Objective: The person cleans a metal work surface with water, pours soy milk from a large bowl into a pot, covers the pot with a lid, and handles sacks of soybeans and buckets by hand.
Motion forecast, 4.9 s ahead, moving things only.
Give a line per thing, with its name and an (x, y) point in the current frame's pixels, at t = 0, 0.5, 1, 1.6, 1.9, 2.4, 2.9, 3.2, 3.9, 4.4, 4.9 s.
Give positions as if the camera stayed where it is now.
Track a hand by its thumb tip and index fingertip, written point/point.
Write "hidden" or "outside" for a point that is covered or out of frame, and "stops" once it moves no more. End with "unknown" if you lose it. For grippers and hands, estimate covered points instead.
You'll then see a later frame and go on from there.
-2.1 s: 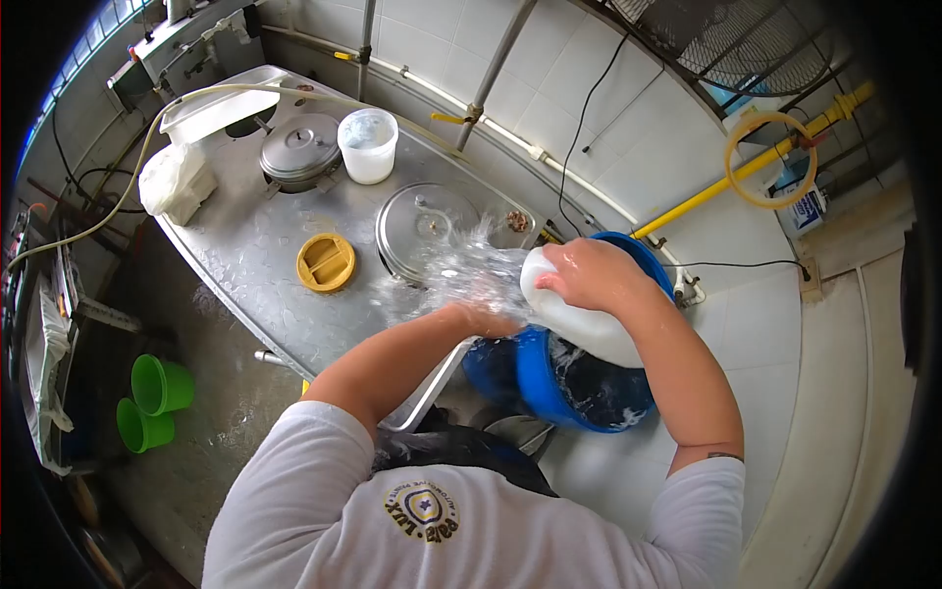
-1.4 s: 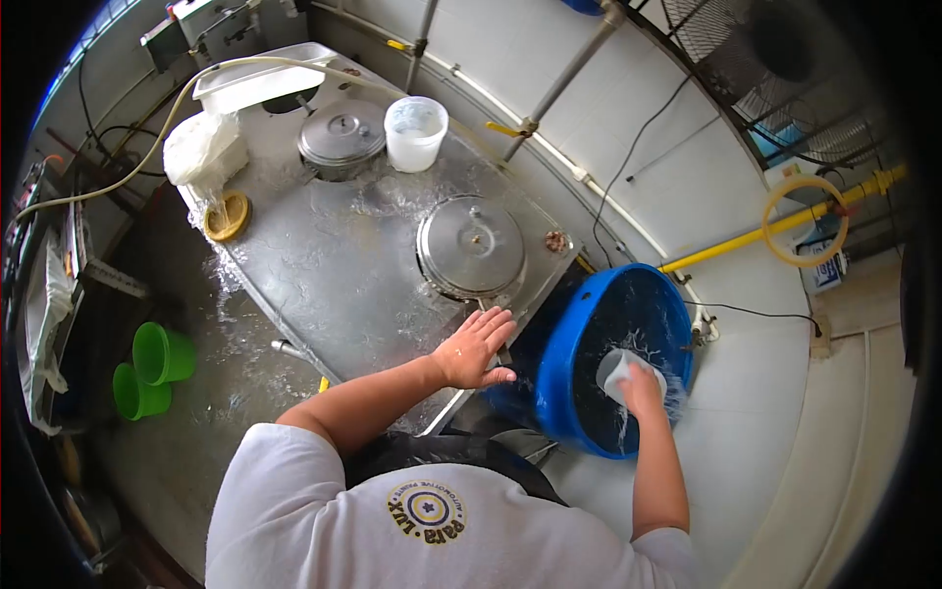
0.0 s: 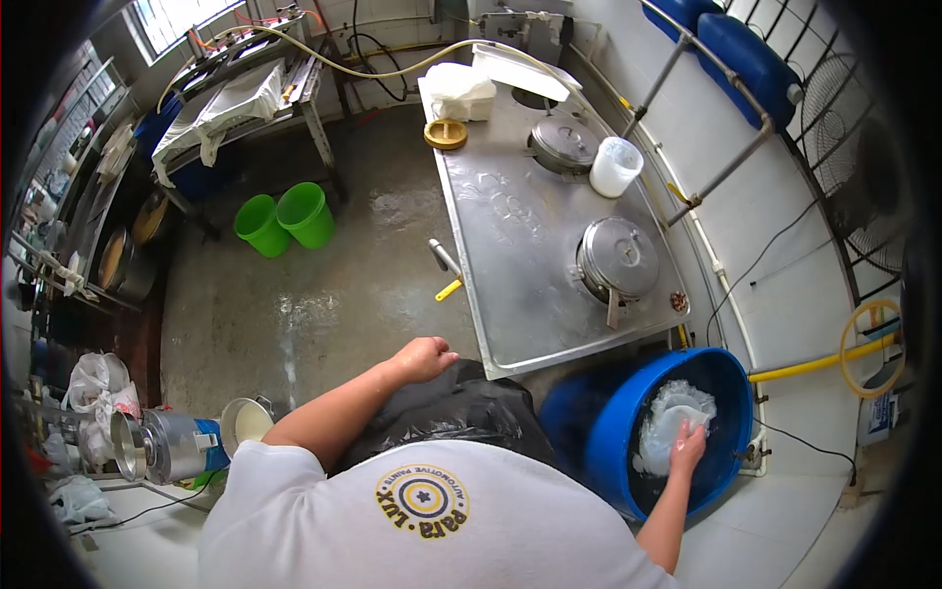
white cut plastic jug scoop: (673, 431) (528, 350) (551, 352) (654, 466) (655, 429) (677, 450) (457, 212) (453, 175) (507, 140) (501, 107) (501, 107)
left hand: (456, 357)/(446, 352) (419, 312)/(412, 305) (305, 310)/(308, 315) (319, 309)/(321, 317) (368, 301)/(366, 309) (384, 297)/(381, 296) (315, 213)/(316, 218) (296, 203)/(298, 207) (341, 146)/(339, 151) (370, 116)/(369, 121) (372, 116)/(370, 121)
right hand: (684, 422)/(694, 425) (434, 321)/(452, 317) (483, 303)/(497, 286) (640, 455)/(645, 445) (642, 440)/(650, 436) (703, 434)/(716, 441) (398, 158)/(416, 155) (397, 119)/(413, 115) (494, 120)/(520, 115) (441, 126)/(456, 121) (435, 107)/(438, 113)

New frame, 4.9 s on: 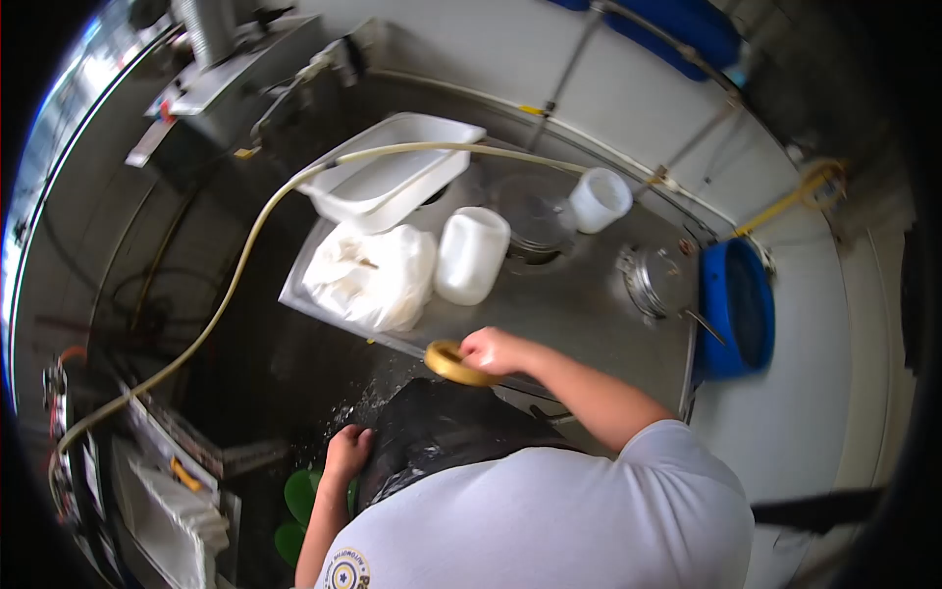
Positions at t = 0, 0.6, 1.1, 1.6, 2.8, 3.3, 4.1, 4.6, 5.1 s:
yellow round container lid: (459, 364) (600, 188) (617, 240) (615, 258) (493, 350) (491, 334) (472, 331) (550, 360) (558, 343)
white round plastic container: (599, 200) (599, 200) (602, 257) (598, 276) (512, 374) (509, 364) (529, 320) (562, 342) (584, 291)
left hand: (368, 433)/(363, 433) (413, 384)/(404, 384) (409, 395)/(395, 392) (406, 403)/(396, 401) (477, 364)/(469, 372) (498, 351)/(484, 344) (478, 324)/(484, 325) (576, 385)/(566, 362) (497, 375)/(488, 366)
right hand: (468, 362)/(465, 359) (614, 192)/(612, 175) (632, 245)/(625, 222) (629, 273)/(655, 258) (507, 406)/(518, 343) (498, 410)/(524, 326) (575, 364)/(586, 287) (600, 318)/(557, 325) (591, 352)/(592, 337)

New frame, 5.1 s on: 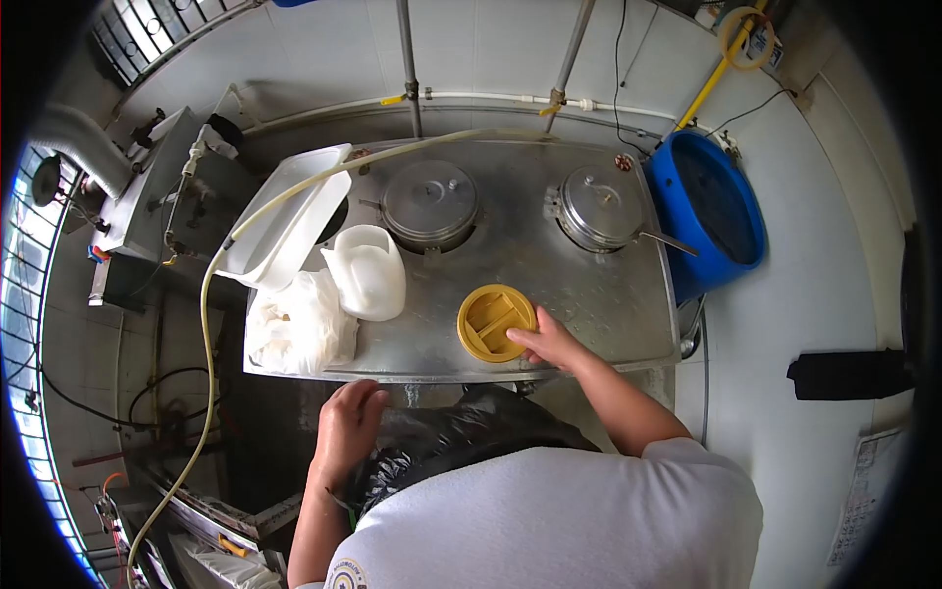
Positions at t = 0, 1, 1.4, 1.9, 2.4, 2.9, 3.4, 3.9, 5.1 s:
white cut plastic jug scoop: (367, 272) (361, 272) (377, 349) (686, 203) (723, 188) stops
yellow round container lid: (496, 322) (524, 137) stops
white round plastic container: (506, 260) (518, 161) stops
metal pot lid with long handle: (602, 205) (602, 205) (602, 205) (602, 205) (602, 205) (602, 205) (602, 205) (602, 205) (536, 245)
left hand: (381, 397)/(376, 389) (333, 441)/(329, 438) (322, 460)/(323, 459) (283, 371)/(298, 368) (284, 320)/(305, 313) (484, 405)/(488, 413) (626, 332)/(613, 322) (581, 313)/(578, 321) (663, 401)/(660, 405)
right hand: (511, 328)/(517, 308) (343, 298)/(352, 299) (363, 328)/(371, 337) (622, 315)/(623, 307) (577, 457)/(580, 446) (666, 488)/(665, 489) (692, 382)/(688, 375) (702, 260)/(697, 269) (613, 258)/(617, 265)

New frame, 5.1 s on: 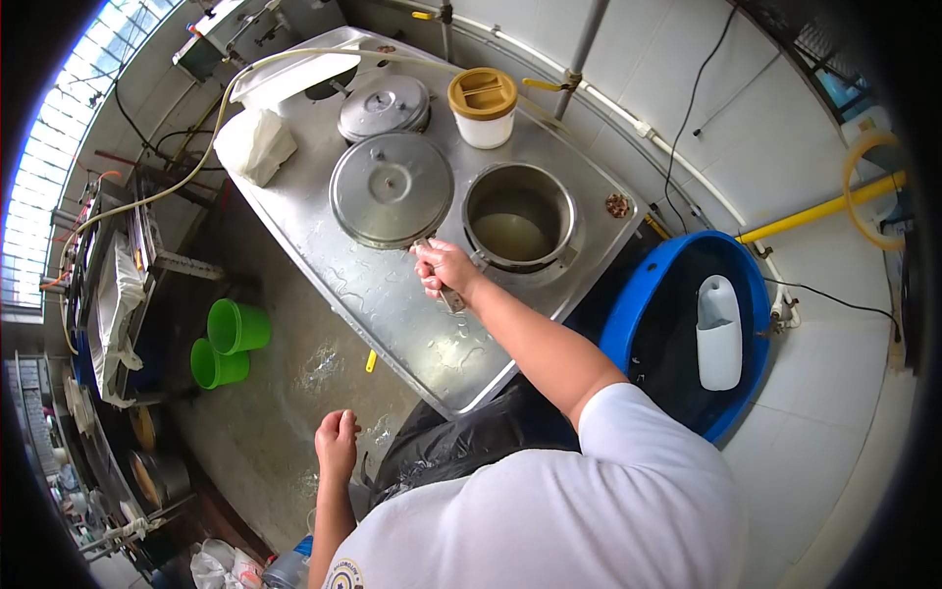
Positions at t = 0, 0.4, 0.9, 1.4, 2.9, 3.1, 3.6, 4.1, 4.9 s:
metal pot lid with long handle: (390, 188) (366, 213) (344, 179) stops
large metal bowl of soy milk: hidden (343, 528) (343, 528) (343, 528) (342, 528) (345, 526) (322, 513) (260, 512) (199, 502)
left hand: (348, 412)/(353, 416) (324, 451)/(332, 455) (277, 469)/(284, 467) (278, 519)/(285, 520) (358, 555)/(366, 558) (365, 551)/(370, 551) (345, 536)/(347, 533) (287, 552)/(288, 551) (188, 536)/(188, 533)
right hand: (418, 246)/(420, 258) (371, 260)/(373, 266) (332, 306)/(345, 292) (380, 280)/(379, 261) (324, 514)/(323, 496) (326, 510)/(323, 496) (294, 497)/(294, 486) (232, 491)/(234, 475) (221, 514)/(220, 483)

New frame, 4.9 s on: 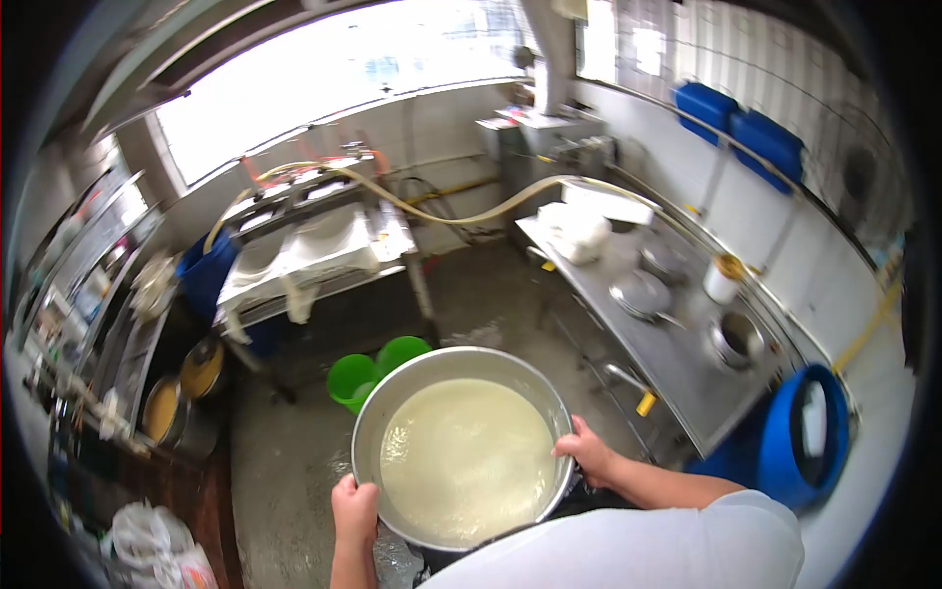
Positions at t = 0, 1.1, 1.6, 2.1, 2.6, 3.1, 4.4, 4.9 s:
large metal bowl of soy milk: (462, 449) (707, 370) (743, 329) (765, 321) (792, 306) (793, 301) (797, 301) (798, 308)
left hand: (372, 489)/(375, 485) (686, 340)/(673, 334) (719, 345)/(703, 340) (759, 323)/(740, 326) (799, 297)/(784, 305) (799, 289)/(786, 295) stops
right hand: (556, 450)/(553, 424) (785, 391)/(763, 388) unknown

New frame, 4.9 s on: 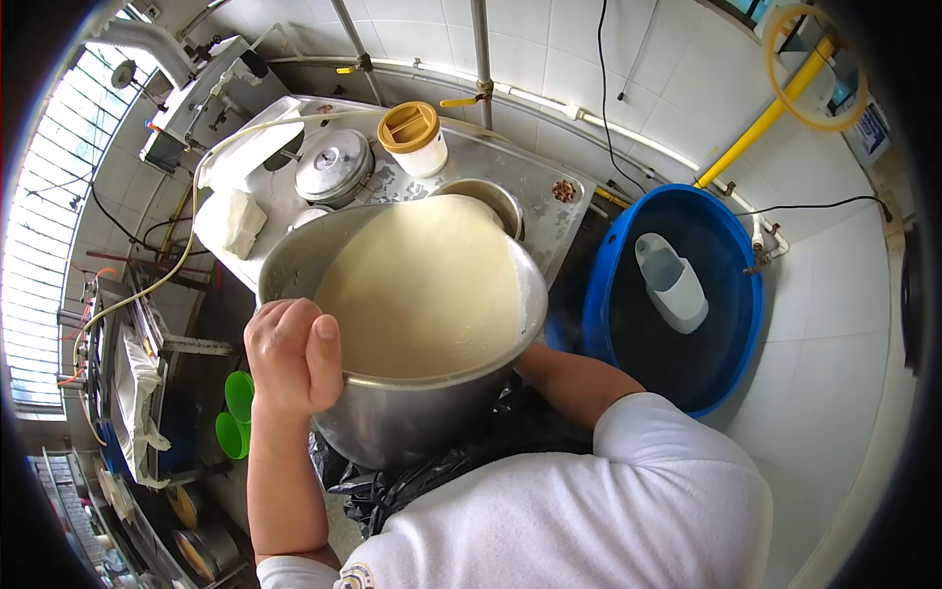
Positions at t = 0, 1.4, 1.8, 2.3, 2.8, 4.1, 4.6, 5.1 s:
large metal bowl of soy milk: (402, 321) (410, 320) (412, 318) (413, 320) (415, 310) (419, 315) (426, 310) (416, 298)
left hand: (330, 315)/(315, 345) (341, 271)/(320, 308) (354, 258)/(332, 296) (354, 239)/(331, 278) (361, 217)/(339, 255) (394, 189)/(377, 217) (402, 172)/(381, 204) (415, 125)/(391, 151)

